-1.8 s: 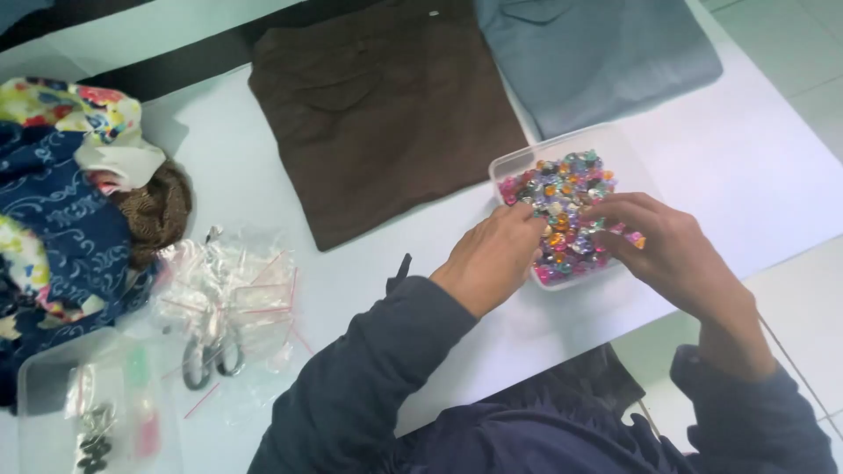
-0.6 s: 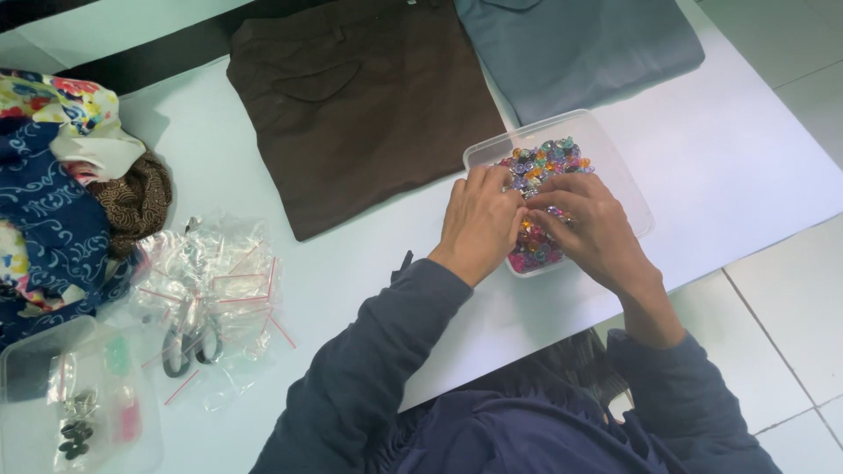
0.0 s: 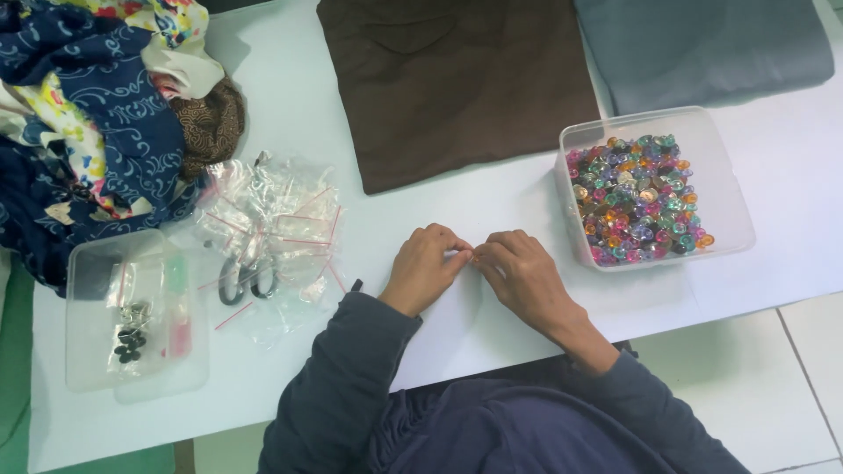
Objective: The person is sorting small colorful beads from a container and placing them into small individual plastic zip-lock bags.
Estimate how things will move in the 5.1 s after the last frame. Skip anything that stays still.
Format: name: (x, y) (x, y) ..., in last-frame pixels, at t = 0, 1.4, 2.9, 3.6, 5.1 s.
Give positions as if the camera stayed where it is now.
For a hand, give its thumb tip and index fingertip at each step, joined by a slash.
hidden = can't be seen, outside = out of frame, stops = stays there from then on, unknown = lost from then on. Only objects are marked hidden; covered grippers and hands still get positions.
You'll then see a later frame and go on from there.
left hand: (468, 255)/(464, 253) (578, 205)/(593, 208) (579, 221)/(576, 227) (470, 242)/(499, 252) (570, 197)/(567, 198)
right hand: (482, 263)/(478, 254) (609, 212)/(609, 208) (600, 239)/(599, 227) (514, 258)/(507, 243) (580, 216)/(585, 207)

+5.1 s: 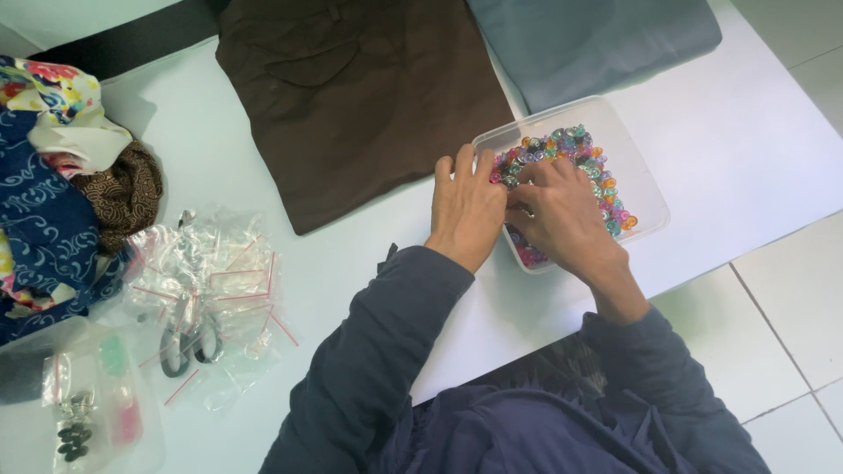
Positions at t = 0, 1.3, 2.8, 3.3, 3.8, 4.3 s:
left hand: (495, 202)/(493, 204) (441, 276)/(454, 267) (416, 275)/(421, 267) (430, 258)/(438, 250) (529, 186)/(527, 176) (527, 175)/(529, 168)
right hand: (512, 217)/(515, 207) (469, 281)/(461, 268) (435, 271)/(430, 262) (448, 282)/(440, 272) (551, 164)/(548, 155) (546, 163)/(544, 155)

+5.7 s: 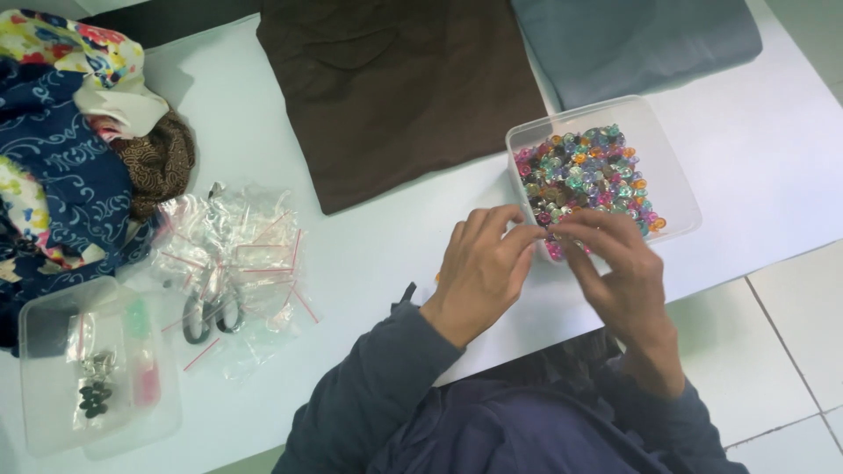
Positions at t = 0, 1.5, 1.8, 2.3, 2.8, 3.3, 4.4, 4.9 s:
left hand: (527, 246)/(539, 235) (433, 286)/(439, 261) (442, 288)/(438, 250) (454, 285)/(451, 251) (452, 287)/(450, 258) (457, 281)/(457, 252) (617, 178)/(616, 173) (595, 173)/(604, 163)
right hand: (562, 242)/(554, 229) (464, 276)/(457, 269) (466, 278)/(459, 263) (464, 275)/(465, 254) (464, 279)/(462, 257) (471, 286)/(467, 259) (643, 186)/(643, 178) (617, 170)/(625, 169)

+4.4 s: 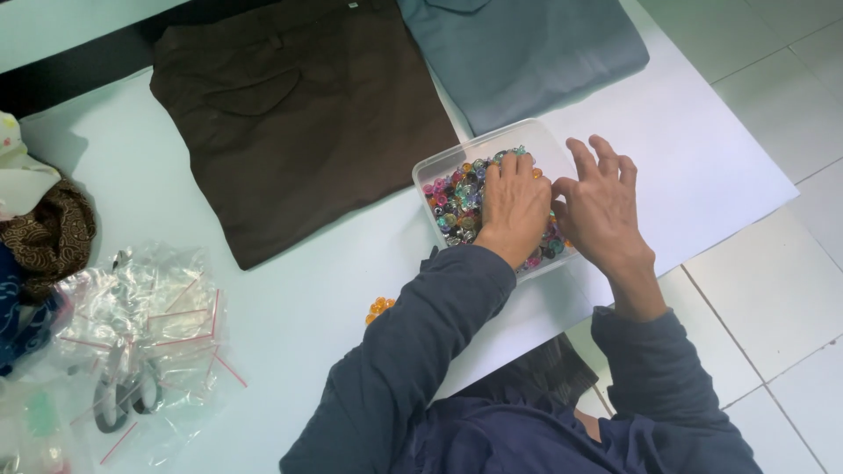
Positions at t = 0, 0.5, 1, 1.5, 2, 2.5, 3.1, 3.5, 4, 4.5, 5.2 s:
left hand: (534, 202)/(533, 197) (502, 208)/(509, 197) (375, 301)/(387, 293) (377, 301)/(385, 288) (522, 195)/(525, 192) (520, 188)/(520, 180) (377, 327)/(380, 291) (390, 331)/(379, 295) (301, 358)/(289, 329) (155, 454)/(147, 437) (174, 437)/(163, 425)
right hand: (559, 207)/(558, 199) (521, 204)/(530, 201) (391, 313)/(386, 302) (395, 312)/(388, 303) (551, 173)/(549, 165) (547, 175)/(543, 172) (407, 315)/(397, 312) (403, 305)/(398, 300) (334, 319)/(330, 312) (218, 414)/(207, 392) (217, 359)/(217, 324)

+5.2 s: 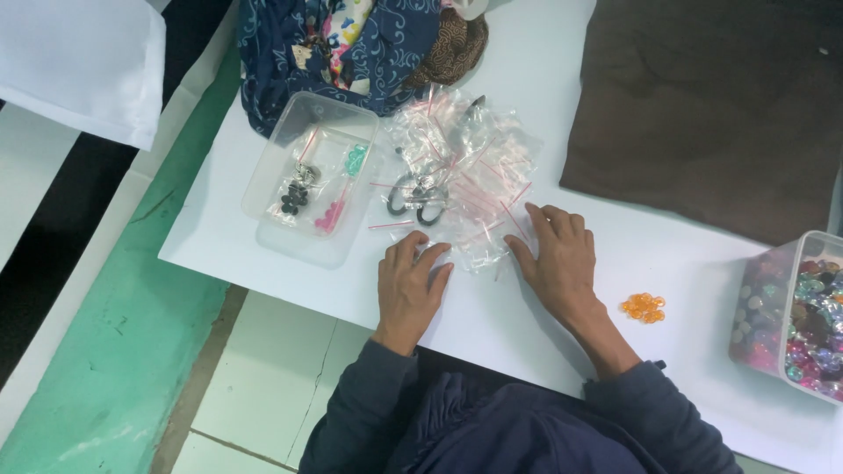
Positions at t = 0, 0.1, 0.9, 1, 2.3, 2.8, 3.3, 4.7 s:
small clear zip-lock bag: (485, 250) (487, 252) (613, 313) (625, 319) (663, 320) (682, 324) (692, 298) (674, 286)
left hand: (449, 264)/(445, 248) (449, 265)/(446, 249) (577, 302)/(569, 296) (581, 308)/(575, 303) (637, 352)/(624, 324) (662, 351)/(656, 307) (669, 341)/(663, 286) (650, 326)/(656, 266)
right hand: (513, 237)/(530, 213) (511, 242)/(524, 221) (580, 332)/(584, 300) (609, 337)/(607, 322) (636, 337)/(637, 343) (640, 340)/(648, 346) (716, 343)/(717, 332) (672, 310)/(668, 295)

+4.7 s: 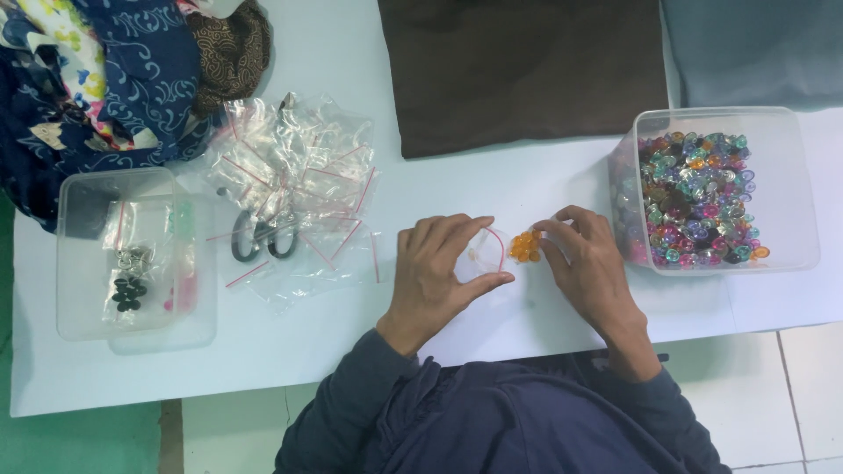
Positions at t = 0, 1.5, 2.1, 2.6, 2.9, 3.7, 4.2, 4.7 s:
left hand: (509, 281)/(492, 219) (511, 285)/(494, 221) (511, 284)/(498, 232) (518, 296)/(499, 226) (506, 278)/(498, 235) (509, 279)/(502, 229) (506, 279)/(489, 220) (501, 277)/(490, 226)
right hand: (546, 241)/(539, 228) (546, 241)/(540, 227) (521, 259)/(519, 239) (534, 239)/(525, 228) (538, 239)/(532, 226) (534, 239)/(538, 232) (529, 250)/(533, 238) (530, 253)/(532, 240)

